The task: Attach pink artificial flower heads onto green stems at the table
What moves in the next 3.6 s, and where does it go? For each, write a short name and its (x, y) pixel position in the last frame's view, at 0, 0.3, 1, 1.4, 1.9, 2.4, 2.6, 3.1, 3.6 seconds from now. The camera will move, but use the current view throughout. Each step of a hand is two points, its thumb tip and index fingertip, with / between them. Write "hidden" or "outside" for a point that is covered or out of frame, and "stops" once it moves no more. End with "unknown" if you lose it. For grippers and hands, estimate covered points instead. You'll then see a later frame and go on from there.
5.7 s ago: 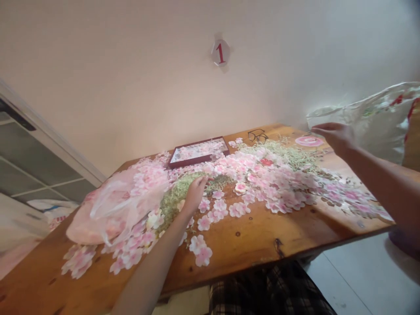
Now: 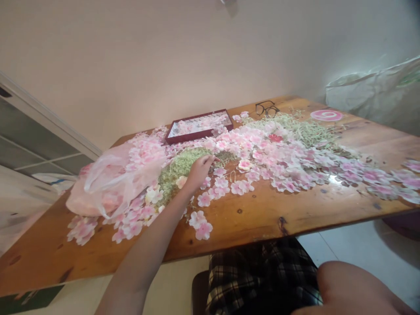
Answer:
left hand: (214, 157)/(220, 161) (213, 156)/(218, 162) (208, 157)/(212, 161) (207, 155)/(209, 160) (209, 178)/(209, 178) (212, 160)/(208, 160) (214, 155)/(209, 157) (212, 153)/(209, 155) (220, 172)/(217, 175)

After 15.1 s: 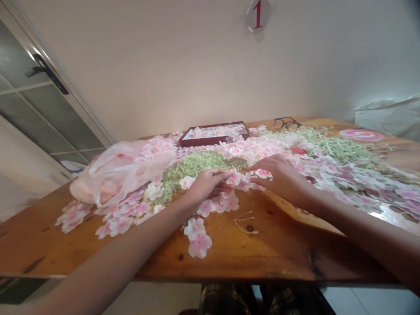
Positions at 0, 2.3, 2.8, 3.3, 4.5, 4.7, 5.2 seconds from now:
pale pink artificial flower head: hidden (262, 171) (262, 171) hidden (246, 169) (237, 177) (241, 177)
left hand: (232, 174)/(232, 178) (230, 172)/(227, 177) (230, 173)/(226, 177) (229, 174)/(228, 176) (230, 174)/(230, 178) (235, 177)/(236, 182) (239, 181)/(239, 182)

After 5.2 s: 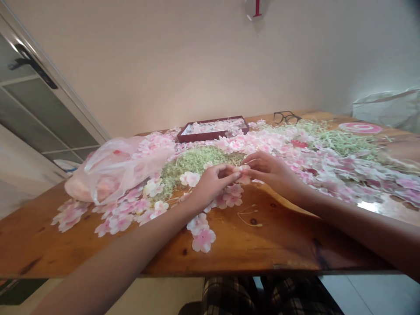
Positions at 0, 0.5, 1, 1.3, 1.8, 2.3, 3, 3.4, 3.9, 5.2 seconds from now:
thin branched green stem: (246, 216) (246, 216) (246, 216) (246, 216) (246, 216) (246, 216) (246, 216) (246, 216) (246, 216) (240, 163)
pale pink artificial flower head: (244, 171) (241, 172) (234, 169) (227, 168) (232, 169) (234, 165) (237, 166) (240, 170) (240, 170) (245, 155)
left hand: (242, 174)/(241, 175) (240, 174)/(238, 173) (234, 171)/(232, 171) (227, 166)/(224, 168) (232, 167)/(231, 170) (234, 167)/(234, 170) (236, 168)/(234, 168) (238, 175)/(238, 173) (235, 172)/(234, 171) (237, 167)/(235, 168)
right hand: (246, 171)/(246, 164) (245, 172)/(245, 166) (248, 170)/(246, 169) (239, 179)/(237, 181) (241, 168)/(239, 169) (239, 166)/(239, 170) (242, 165)/(238, 171) (237, 176)/(235, 175) (241, 169)/(246, 178) (244, 160)/(246, 161)

